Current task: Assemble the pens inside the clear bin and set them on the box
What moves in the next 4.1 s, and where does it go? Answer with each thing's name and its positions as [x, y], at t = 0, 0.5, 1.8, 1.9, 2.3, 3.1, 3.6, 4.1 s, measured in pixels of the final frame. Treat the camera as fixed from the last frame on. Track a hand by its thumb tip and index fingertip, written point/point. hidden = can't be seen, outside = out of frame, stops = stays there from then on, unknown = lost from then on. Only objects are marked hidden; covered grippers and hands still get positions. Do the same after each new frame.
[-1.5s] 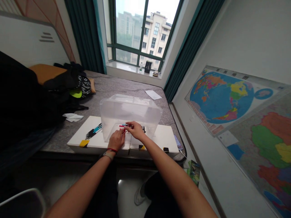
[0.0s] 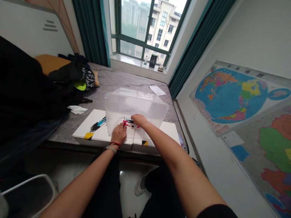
right hand: [135, 120]/[133, 120] [142, 122]/[141, 122] [143, 124]/[141, 124] [141, 124]/[139, 124] [141, 124]/[139, 124] [141, 120]/[142, 119] [140, 120]/[139, 121] [133, 124]/[132, 123]

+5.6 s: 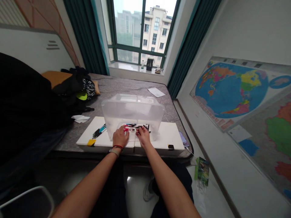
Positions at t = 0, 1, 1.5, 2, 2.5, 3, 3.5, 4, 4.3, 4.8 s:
left hand: [127, 131]/[125, 127] [131, 132]/[131, 130] [129, 133]/[130, 130] [129, 133]/[131, 130] [130, 133]/[131, 130] [132, 133]/[132, 130] [129, 133]/[130, 131] stops

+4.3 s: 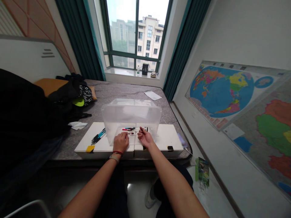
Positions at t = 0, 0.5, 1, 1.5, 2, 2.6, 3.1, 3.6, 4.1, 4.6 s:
left hand: [128, 135]/[128, 134] [127, 135]/[128, 134] [126, 135]/[127, 133] [130, 137]/[130, 135] [133, 135]/[132, 134] [132, 134]/[132, 134] [130, 134]/[132, 133] [133, 132]/[133, 132] [128, 128]/[129, 126] [134, 129]/[135, 127]
right hand: [142, 128]/[141, 127] [141, 127]/[140, 127] [137, 128]/[136, 131] [139, 129]/[139, 130] [141, 129]/[140, 130] [142, 128]/[141, 130] [141, 129]/[140, 131] [140, 129]/[139, 131] [141, 129]/[140, 130] [143, 129]/[141, 128]

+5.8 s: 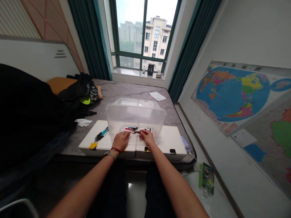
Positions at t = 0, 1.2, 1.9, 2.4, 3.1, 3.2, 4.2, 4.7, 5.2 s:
right hand: [140, 132]/[140, 131] [134, 135]/[135, 135] [134, 134]/[135, 136] [140, 130]/[138, 133] [143, 129]/[141, 132] [143, 128]/[141, 133] [140, 130]/[139, 128] [139, 132]/[139, 129] [138, 131]/[139, 132]

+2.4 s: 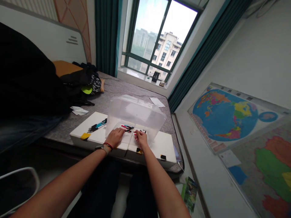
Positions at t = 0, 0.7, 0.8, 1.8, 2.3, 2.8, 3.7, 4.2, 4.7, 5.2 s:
black pen grip section: [135, 133] [137, 132] [137, 132] [129, 131] stops
right hand: [136, 130]/[134, 133] [140, 129]/[137, 132] [140, 129]/[137, 133] [136, 129]/[136, 128] [135, 131]/[136, 129] [134, 130]/[135, 131] [131, 133]/[130, 132] stops

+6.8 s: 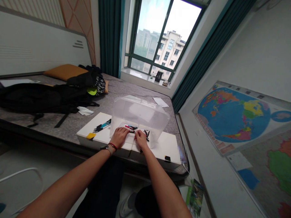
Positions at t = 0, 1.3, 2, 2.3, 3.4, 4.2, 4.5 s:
black pen grip section: [132, 132] [134, 131] [136, 131] [137, 131] [132, 123] [122, 123] [123, 122]
right hand: [136, 132]/[136, 136] [137, 132]/[137, 135] [141, 131]/[140, 133] [143, 129]/[141, 133] [141, 131]/[140, 132] [134, 135]/[134, 133] [134, 135]/[134, 132]

